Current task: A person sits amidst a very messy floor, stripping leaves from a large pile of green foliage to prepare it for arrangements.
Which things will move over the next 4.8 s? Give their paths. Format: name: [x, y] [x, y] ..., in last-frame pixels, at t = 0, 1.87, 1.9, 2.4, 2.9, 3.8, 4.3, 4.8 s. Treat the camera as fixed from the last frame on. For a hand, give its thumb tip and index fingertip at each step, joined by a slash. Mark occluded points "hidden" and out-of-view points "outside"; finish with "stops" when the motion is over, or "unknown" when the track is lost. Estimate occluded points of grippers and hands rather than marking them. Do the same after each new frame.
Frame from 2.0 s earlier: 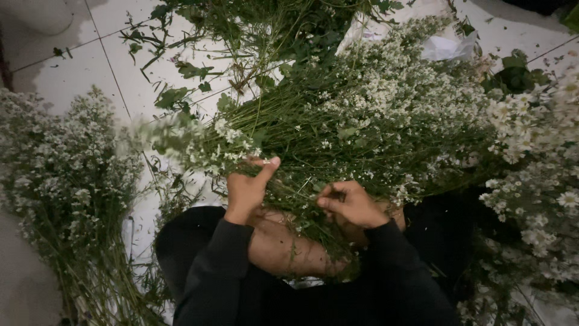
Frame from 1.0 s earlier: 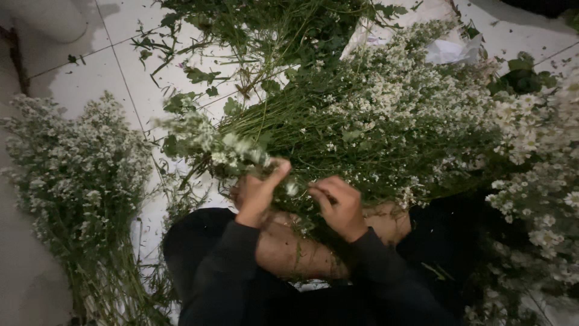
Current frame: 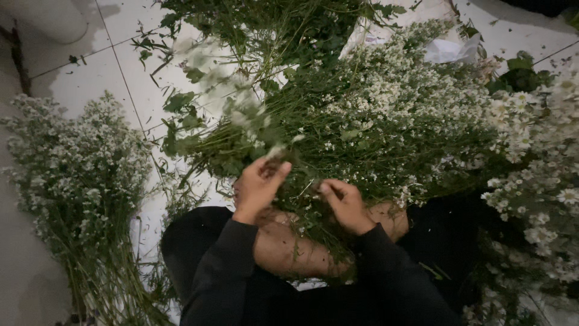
white aster stem: [258, 136] [92, 222] [92, 222] hidden hidden hidden hidden hidden
left hand: [291, 162]/[273, 160] [107, 275]/[95, 283] [104, 277]/[94, 282] [204, 163]/[202, 153] [268, 145]/[290, 140] [306, 183]/[303, 185] [305, 178]/[303, 164] [292, 175]/[289, 154]
right hand: [322, 183]/[318, 185] [366, 162]/[379, 163] [369, 162]/[379, 161] [358, 177]/[388, 160] [306, 224]/[304, 182] [352, 165]/[359, 153] [347, 171]/[356, 161] [349, 169]/[361, 159]

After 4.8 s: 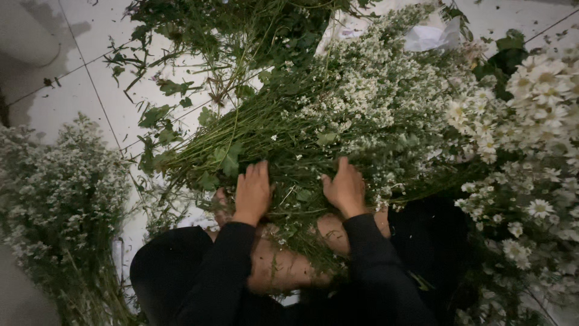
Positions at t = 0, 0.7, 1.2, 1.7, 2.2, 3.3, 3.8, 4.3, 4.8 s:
white aster stem with sparse blooms: hidden [321, 151] [276, 141] [302, 138] [253, 147] [219, 166] [203, 166] [126, 182] [168, 172]
left hand: [270, 184]/[265, 163] [264, 162]/[265, 153] [193, 174]/[191, 163] [297, 179]/[298, 176] [285, 165]/[279, 156] [243, 159]/[276, 180] [220, 162]/[239, 169] [135, 172]/[153, 169] [180, 158]/[221, 163]
right hand: [325, 175]/[339, 163] [334, 165]/[376, 144] [349, 171]/[378, 161] [316, 172]/[306, 160] [291, 192]/[301, 180] [266, 194]/[263, 205] [281, 229]/[286, 230] [350, 278]/[344, 282] [352, 182]/[378, 151]

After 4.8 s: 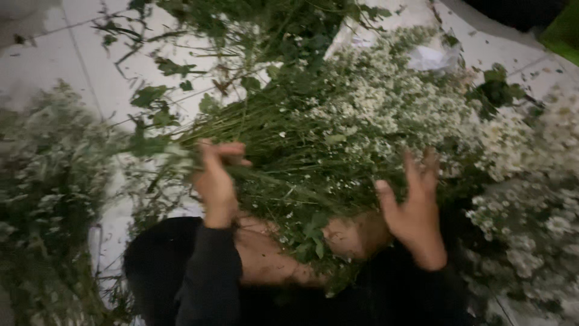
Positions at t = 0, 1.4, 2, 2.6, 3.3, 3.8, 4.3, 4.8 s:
white aster stem with sparse blooms: [185, 156] [216, 170] [209, 169] [237, 147] [222, 153] [221, 154] [237, 151] [293, 135]
left hand: [201, 143]/[241, 152] [288, 177]/[290, 181] [262, 157]/[269, 166] [300, 182]/[276, 148] [284, 165]/[281, 181] [267, 156]/[266, 185] [298, 179]/[303, 171] [329, 225]/[336, 216]
right hand: [376, 185]/[402, 158] [293, 179]/[284, 191] [307, 198]/[307, 192] [307, 177]/[301, 175] [298, 189]/[295, 194] [327, 191]/[327, 190] [333, 223]/[322, 209] [322, 239]/[316, 221]

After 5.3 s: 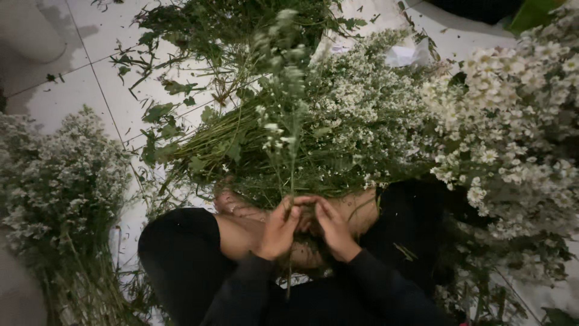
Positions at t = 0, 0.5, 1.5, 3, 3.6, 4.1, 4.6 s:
white aster stem with sparse blooms: [291, 136] [90, 213] hidden hidden hidden hidden hidden
slender white aster stem: hidden hidden hidden [221, 67] [295, 128] [251, 131] [240, 129]
left hand: [297, 209]/[309, 201] [170, 224]/[170, 207] [224, 177]/[228, 160] [184, 130]/[191, 132] [295, 148]/[299, 153] [264, 125]/[278, 134] [255, 115]/[281, 141]
right hand: [315, 206]/[301, 195] [366, 201]/[368, 200] [302, 163]/[304, 165] [301, 147]/[301, 145] [311, 150]/[305, 143] [278, 174]/[277, 171] [277, 168]/[273, 182]

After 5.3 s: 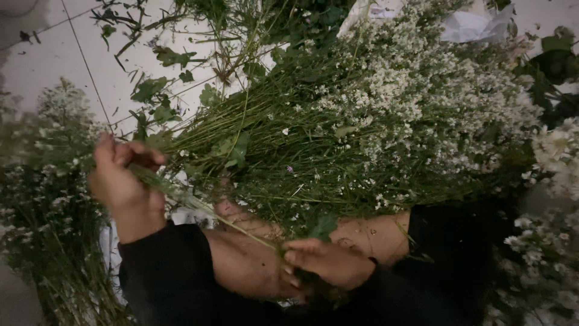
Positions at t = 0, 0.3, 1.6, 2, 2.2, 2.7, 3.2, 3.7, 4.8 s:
slender white aster stem: [122, 165] [99, 174] [77, 117] hidden hidden hidden hidden hidden hidden
white aster stem with dense blooms: hidden hidden hidden hidden hidden hidden hidden [370, 182] [339, 120]
left hand: [104, 137]/[125, 164] [73, 151]/[78, 165] [117, 155]/[115, 142] unknown
right hand: [284, 256]/[288, 272] [295, 257]/[296, 276] [425, 151]/[418, 141] [406, 143]/[437, 134] [323, 172]/[313, 160] [308, 184]/[308, 166] [304, 187]/[308, 183] [339, 188]/[345, 186] [318, 184]/[328, 164]

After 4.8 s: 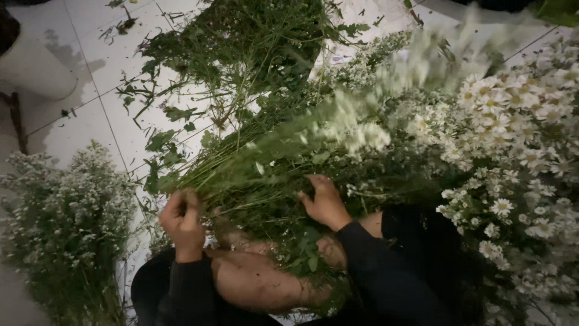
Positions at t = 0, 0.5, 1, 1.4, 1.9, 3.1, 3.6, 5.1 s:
white aster stem with dense blooms: [303, 140] [303, 158] [230, 177] [226, 181] [147, 181] [210, 168] [205, 197] [198, 198]
left hand: [191, 193]/[200, 194] [326, 263]/[310, 258] [245, 167]/[261, 195] [242, 170]/[254, 196] [166, 176]/[171, 186] [257, 184]/[246, 165] [270, 193]/[260, 167] [253, 187]/[245, 185]
right hand: [294, 195]/[304, 179] [305, 186]/[307, 196] [261, 212]/[259, 209] [266, 212]/[259, 225] [275, 252]/[278, 270] [279, 184]/[277, 183] [269, 188]/[263, 186] [264, 185]/[258, 183]

